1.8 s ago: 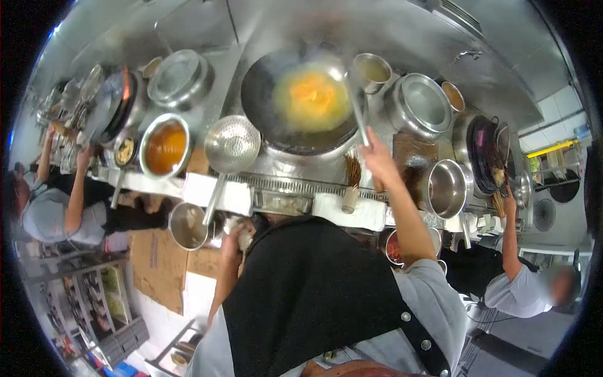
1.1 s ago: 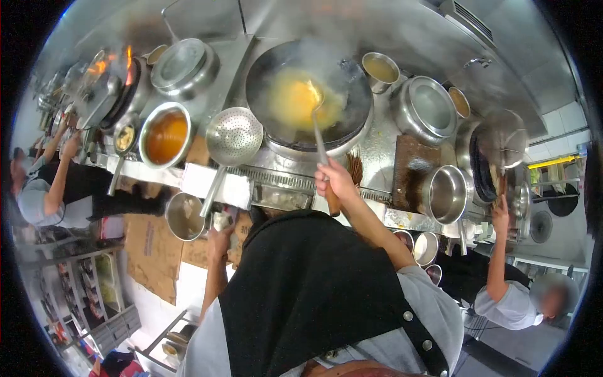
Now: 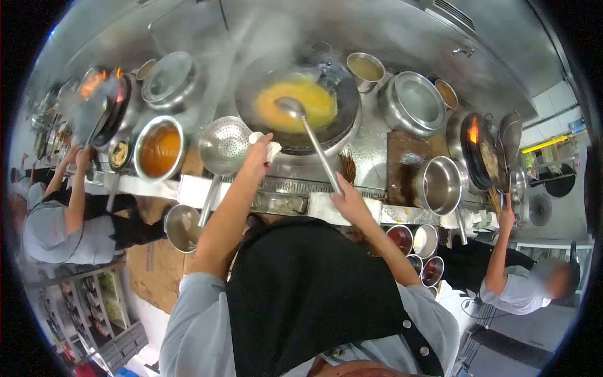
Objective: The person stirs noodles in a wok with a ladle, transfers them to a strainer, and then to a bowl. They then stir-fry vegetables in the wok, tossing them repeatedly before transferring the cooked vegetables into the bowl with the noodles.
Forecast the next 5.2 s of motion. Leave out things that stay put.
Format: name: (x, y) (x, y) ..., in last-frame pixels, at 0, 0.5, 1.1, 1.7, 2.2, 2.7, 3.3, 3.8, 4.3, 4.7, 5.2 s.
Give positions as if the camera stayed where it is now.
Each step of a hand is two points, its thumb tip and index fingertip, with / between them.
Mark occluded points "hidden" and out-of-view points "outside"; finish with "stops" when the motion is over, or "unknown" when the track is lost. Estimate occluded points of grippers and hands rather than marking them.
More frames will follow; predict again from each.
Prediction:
steel ladle with wooden handle: (316, 143) (348, 88) (320, 124) (327, 138) (323, 138) (299, 138) (312, 146) (297, 153) (275, 159) (265, 160) (268, 150)
perforated steel strainer: (226, 146) (226, 146) (226, 146) (226, 146) (226, 146) (226, 146) (226, 146) (226, 146) (220, 146) (221, 149) (211, 154)
crumpled white cloth: (268, 146) (265, 146) (267, 149) (266, 146) (249, 207) (224, 228) (225, 210) (210, 219) (196, 218) (191, 219) (187, 220)
left hand: (271, 138)/(271, 141) (268, 138)/(270, 141) (270, 140)/(272, 142) (269, 136)/(270, 140) (254, 211)/(254, 207) (237, 232)/(233, 228) (234, 214)/(227, 208) (217, 220)/(209, 215) (201, 228)/(198, 215) (194, 231)/(192, 217) (192, 230)/(191, 220)
right hand: (333, 193)/(337, 170) (352, 138)/(360, 117) (325, 156)/(326, 140) (343, 161)/(336, 159) (337, 179)/(338, 158) (313, 154)/(305, 151) (335, 178)/(324, 171) (314, 189)/(310, 178) (286, 211)/(292, 186) (279, 214)/(285, 185) (276, 209)/(287, 181)

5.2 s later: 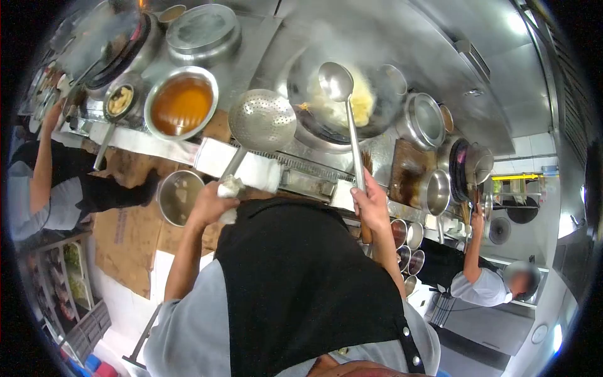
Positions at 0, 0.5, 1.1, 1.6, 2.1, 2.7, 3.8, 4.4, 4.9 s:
steel ladle with wooden handle: (353, 137) (349, 138) (338, 137) (335, 140) (350, 129) (351, 126) (346, 139) (361, 131) (415, 129)
perforated steel strainer: (262, 122) (275, 122) (274, 121) (273, 119) (270, 119) (238, 87) (257, 117) stops
crumpled white cloth: (229, 190) (239, 189) (238, 188) (234, 190) (231, 192) (201, 189) (222, 188) (244, 156) (318, 126)
left hand: (237, 202)/(233, 191) (245, 202)/(239, 190) (243, 202)/(236, 190) (241, 204)/(234, 191) (238, 204)/(232, 193) (211, 201)/(202, 184) (230, 198)/(225, 186) (256, 162)/(252, 153) (321, 113)/(322, 123)
right hand: (353, 191)/(361, 167) (350, 177)/(358, 159) (338, 170)/(342, 151) (340, 186)/(346, 163) (351, 188)/(363, 162) (353, 170)/(361, 147) (387, 30)/(382, 31) (364, 168)/(373, 153) (402, 157)/(405, 150)

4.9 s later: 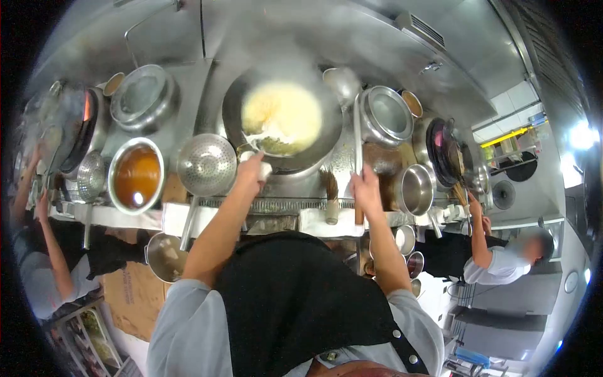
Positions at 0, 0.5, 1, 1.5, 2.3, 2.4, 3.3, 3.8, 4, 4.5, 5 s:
steel ladle with wooden handle: (358, 139) (337, 102) (334, 142) (286, 170) (235, 111) (250, 94) (390, 129) (336, 162) (300, 161) (150, 97) (131, 115)
black wok: (283, 118) (281, 118) (271, 161) (241, 202) (267, 144) (275, 137) (280, 118) stops
crumpled white cloth: (258, 166) (258, 172) (239, 217) (205, 261) (229, 236) (234, 228) (256, 167) (217, 210) (176, 232) (184, 241) (149, 249)
yellow-orange noodles: (279, 115) (277, 116) (260, 153) (217, 183) (208, 170) (208, 170) (208, 170) (208, 170) (211, 170) (212, 174) (199, 175)
left hand: (257, 153)/(262, 161) (262, 167)/(263, 166) (241, 211)/(247, 208) (202, 248)/(205, 249) (231, 226)/(233, 224) (235, 219)/(238, 215) (261, 159)/(260, 159) (223, 207)/(205, 199) (184, 233)/(174, 233) (188, 240)/(189, 233) (155, 253)/(160, 243)
right hand: (353, 174)/(356, 164) (343, 121)/(346, 102) (349, 170)/(350, 144) (325, 210)/(322, 179) (307, 154)/(299, 107) (329, 145)/(319, 97) (390, 137)/(390, 143) (357, 183)/(353, 188) (322, 183)/(318, 175) (162, 114)/(167, 98) (144, 113)/(141, 118)

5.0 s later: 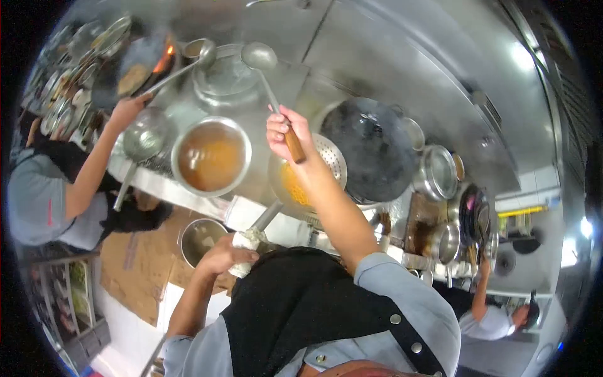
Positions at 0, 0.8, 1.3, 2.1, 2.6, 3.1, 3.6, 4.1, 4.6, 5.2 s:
steel ladle with wooden handle: (273, 102) (419, 201) (396, 137) (270, 104) (398, 172) (417, 195) (410, 189) (421, 209) (406, 189) (389, 174)
perforated steel strainer: (307, 172) (363, 115) (285, 169) (292, 173) stops
crumpled white cloth: (245, 249) (337, 181) (284, 248) (235, 231) (302, 206) (329, 234) (329, 242) (346, 227) (344, 235) (313, 250)
yellow-orange noodles: (296, 184) (362, 163) stops
left hand: (257, 255)/(257, 244) (334, 188)/(333, 175) (294, 251)/(287, 241) (247, 240)/(241, 232) (311, 216)/(310, 211) (339, 238)/(334, 235) (339, 249)/(332, 243) (356, 234)/(348, 226) (355, 242)/(345, 232) (325, 254)/(315, 246)
right hand: (282, 106)/(277, 110) (406, 232)/(414, 216) (388, 171)/(396, 153) (276, 109)/(272, 113) (399, 193)/(394, 182) (410, 222)/(413, 209) (404, 206)/(400, 196) (423, 228)/(417, 221) (406, 209)/(400, 201) (360, 180)/(361, 178)

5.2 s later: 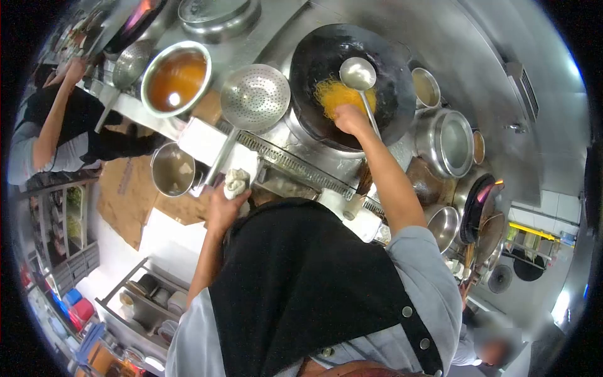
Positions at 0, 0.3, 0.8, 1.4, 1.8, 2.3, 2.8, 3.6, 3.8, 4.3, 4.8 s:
perforated steel strainer: (255, 98) (255, 98) (255, 98) (254, 98) (252, 104) (201, 94) (150, 162) (148, 286) (153, 289) (175, 213) (256, 94)
crumpled white cloth: (236, 183) (219, 168) (176, 147) (197, 173) (234, 176) (204, 218) (179, 279) (188, 335) (188, 338) (166, 298) (216, 153)
small orange food scrap: hidden hidden (310, 11) (226, 99) (235, 117) (169, 116) hidden hidden hidden hidden hidden
left hand: (248, 191)/(241, 179) (229, 178)/(225, 166) (183, 155)/(182, 147) (203, 170)/(208, 169) (239, 174)/(243, 169) (213, 230)/(200, 215) (185, 289)/(179, 278) (191, 337)/(185, 332) (190, 340)/(186, 334) (174, 304)/(173, 296) (223, 160)/(212, 147)
right hand: (335, 118)/(339, 116) (349, 105)/(349, 103) (314, 9)/(318, 0) (314, 85)/(315, 82) (247, 110)/(247, 109) (177, 122)/(179, 118) (120, 232)/(128, 223) (181, 374)/(178, 371) (170, 355)/(169, 350) (253, 229)/(266, 217) (373, 170)/(373, 169)

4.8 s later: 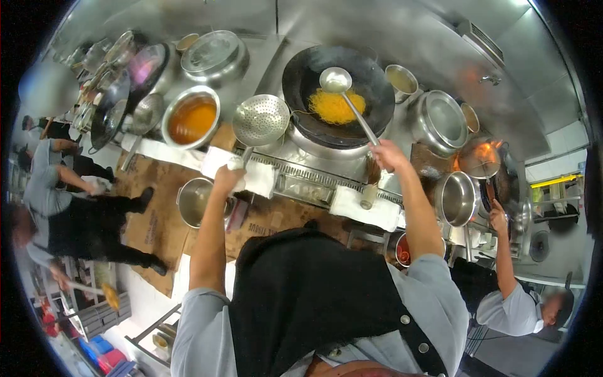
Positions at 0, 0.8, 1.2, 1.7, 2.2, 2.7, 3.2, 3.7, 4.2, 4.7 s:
steel ladle with wooden handle: (358, 115) (368, 145) (370, 156) (416, 88) (386, 164) (375, 186) (368, 151) (413, 133) (375, 115) (282, 92)
black wok: (338, 96) (338, 96) (338, 96) (339, 95) (332, 117) (310, 133) (317, 123) (336, 94) stops
crumpled white cloth: (236, 167) (331, 81) (302, 65) (307, 134) (280, 160) (246, 182) (247, 183) (300, 132) (239, 172) (232, 175)
yellow-orange noodles: (335, 106) (335, 106) (335, 106) (335, 106) (319, 123) (282, 125) (259, 127) (259, 127) (259, 127) (258, 119)
left hand: (242, 171)/(232, 164) (326, 92)/(324, 82) (310, 71)/(309, 69) (311, 127)/(312, 130) (287, 158)/(285, 156) (251, 174)/(252, 175) (255, 176)/(259, 175) (305, 129)/(308, 132) (249, 169)/(237, 171) (236, 173)/(241, 173)
right hand: (371, 149)/(372, 151) (356, 179)/(362, 176) (379, 190)/(383, 174) (401, 135)/(400, 132) (376, 209)/(374, 217) (366, 232)/(370, 240) (366, 211)/(378, 218) (399, 185)/(402, 185) (364, 154)/(363, 151) (281, 120)/(277, 110)

